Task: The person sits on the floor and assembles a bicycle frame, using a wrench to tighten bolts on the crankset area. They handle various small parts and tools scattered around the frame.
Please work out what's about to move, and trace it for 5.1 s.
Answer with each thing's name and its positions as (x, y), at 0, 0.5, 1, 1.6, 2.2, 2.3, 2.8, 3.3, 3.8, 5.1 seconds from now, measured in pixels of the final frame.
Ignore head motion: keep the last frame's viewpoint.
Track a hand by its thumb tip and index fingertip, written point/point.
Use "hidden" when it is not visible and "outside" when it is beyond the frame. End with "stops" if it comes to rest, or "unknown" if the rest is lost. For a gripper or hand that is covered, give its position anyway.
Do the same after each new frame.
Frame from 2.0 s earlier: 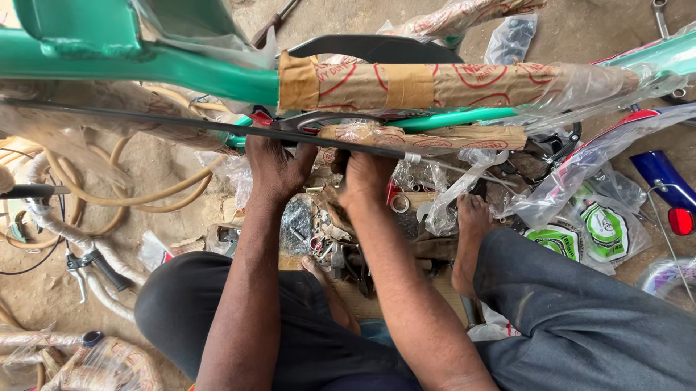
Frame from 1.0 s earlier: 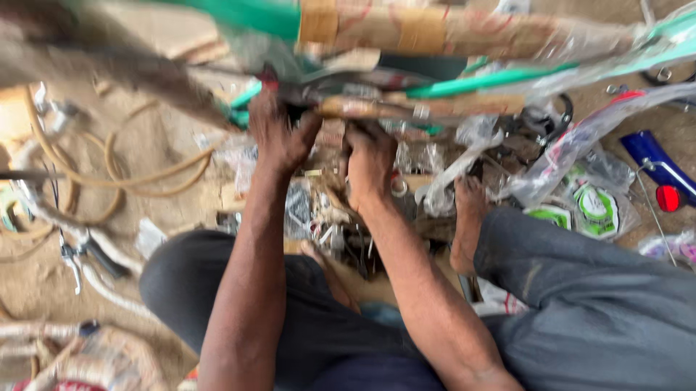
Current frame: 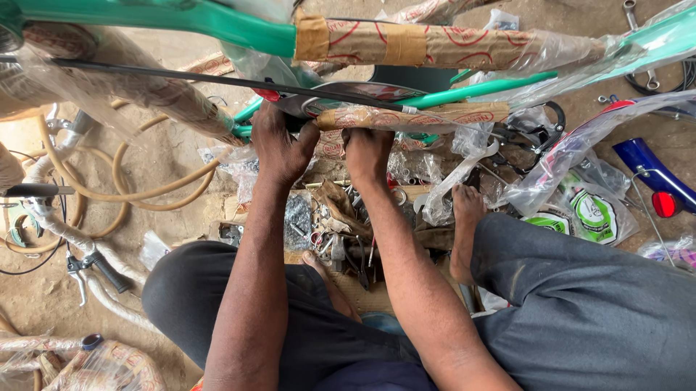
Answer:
small metal wrench: (352, 139) (351, 139) (349, 140) (350, 141) (357, 141) (358, 141) (364, 141) (344, 143) (374, 153) hidden
right hand: (352, 120)/(346, 130) (346, 113)/(345, 108) (343, 146)/(339, 150) (353, 117)/(351, 131) (348, 114)/(348, 121) (350, 120)/(353, 136) (350, 134)/(346, 138) (359, 123)/(346, 126) (387, 137)/(391, 136) (350, 117)/(346, 118)

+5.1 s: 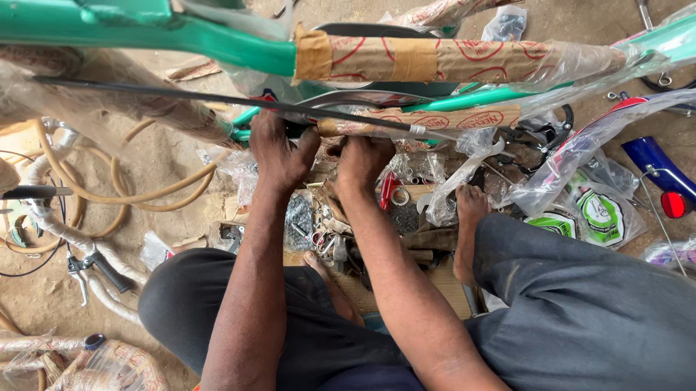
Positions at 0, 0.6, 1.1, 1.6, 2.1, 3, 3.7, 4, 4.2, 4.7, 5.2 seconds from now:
right hand: (354, 120)/(350, 121) (344, 154)/(343, 154) (356, 123)/(358, 124) (356, 107)/(364, 99) (355, 128)/(352, 137) (364, 129)/(358, 135) (355, 121)/(353, 121) (353, 119)/(358, 118) (355, 118)/(361, 113) (343, 144)/(342, 158) (356, 134)/(356, 136)

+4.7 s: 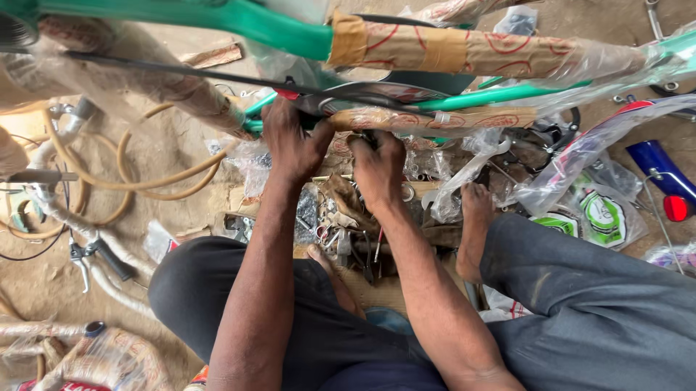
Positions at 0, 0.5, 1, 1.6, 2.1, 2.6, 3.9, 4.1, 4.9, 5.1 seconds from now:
right hand: (355, 139)/(353, 153) (368, 130)/(368, 131) (368, 107)/(368, 111) (365, 120)/(367, 117) (351, 143)/(355, 154) (368, 122)/(366, 128) (373, 127)/(361, 132) (373, 121)/(361, 129) (363, 113)/(362, 113) (359, 124)/(359, 122)

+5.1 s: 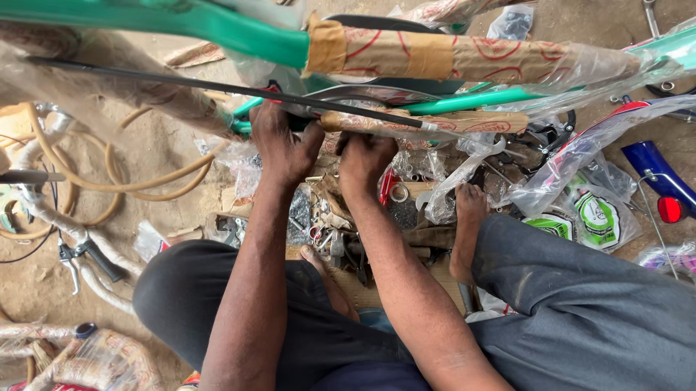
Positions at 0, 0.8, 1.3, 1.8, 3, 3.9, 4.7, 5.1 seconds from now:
right hand: (353, 126)/(352, 124) (364, 114)/(370, 109) (345, 148)/(343, 156) (357, 129)/(351, 130) (346, 146)/(342, 156) (353, 127)/(347, 131) (351, 126)/(351, 123) (361, 132)/(359, 133)

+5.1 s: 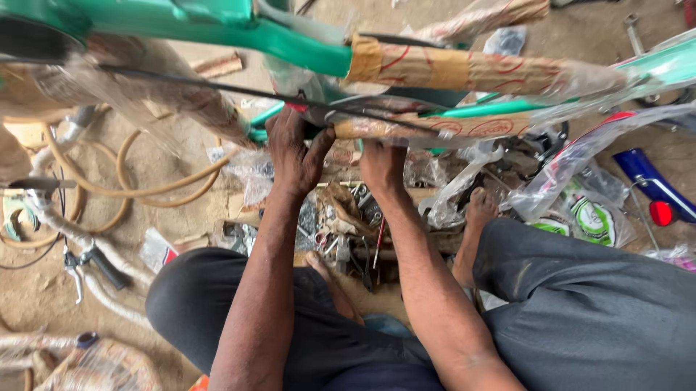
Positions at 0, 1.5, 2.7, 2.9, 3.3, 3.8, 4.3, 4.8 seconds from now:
green bicycle frame wrapped in paper and plastic: (362, 128) (369, 133) (369, 133) (374, 134) (382, 129) (372, 109) (358, 93) (358, 93)
left hand: (336, 129)/(319, 116) (398, 161)/(401, 151) (319, 208)/(318, 206) (307, 201)/(306, 197) (360, 196)/(364, 186) (341, 170)/(341, 161) (387, 177)/(384, 174) (405, 186)/(410, 188)
right hand: (368, 136)/(367, 138) (511, 134)/(516, 131) (338, 183)/(340, 177) (354, 159)/(352, 159) (361, 130)/(364, 133) (391, 100)/(394, 103) (420, 143)/(421, 131) (529, 140)/(529, 151)

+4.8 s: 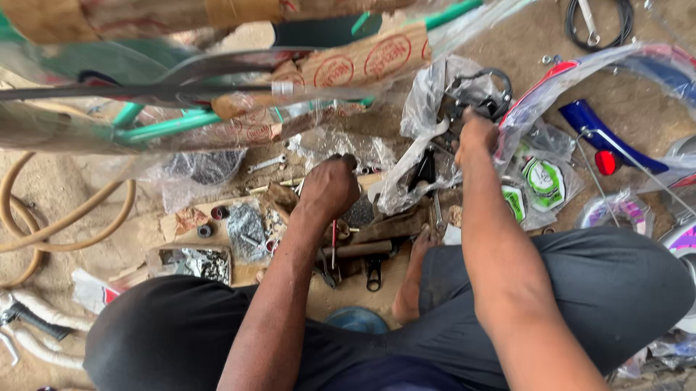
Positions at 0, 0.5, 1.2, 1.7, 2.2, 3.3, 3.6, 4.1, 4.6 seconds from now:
black brake calipers: (476, 103) (476, 99) (435, 128) (363, 206) (328, 259) (349, 222) (377, 235) (513, 223) (559, 283)
left hand: (343, 179)/(349, 179) (344, 175)/(349, 177) (347, 174)/(353, 171) (317, 147)/(319, 158) (314, 172)/(324, 178) (351, 202)/(342, 190) (387, 201)/(374, 200) (386, 205)/(382, 188) (362, 202)/(359, 197)
right hand: (467, 105)/(469, 116) (465, 87)/(467, 93) (418, 129)/(429, 122) (360, 208)/(353, 198) (371, 242)/(358, 234) (360, 194)/(359, 189) (399, 183)/(372, 172) (547, 153)/(534, 148) (394, 247)/(402, 231)

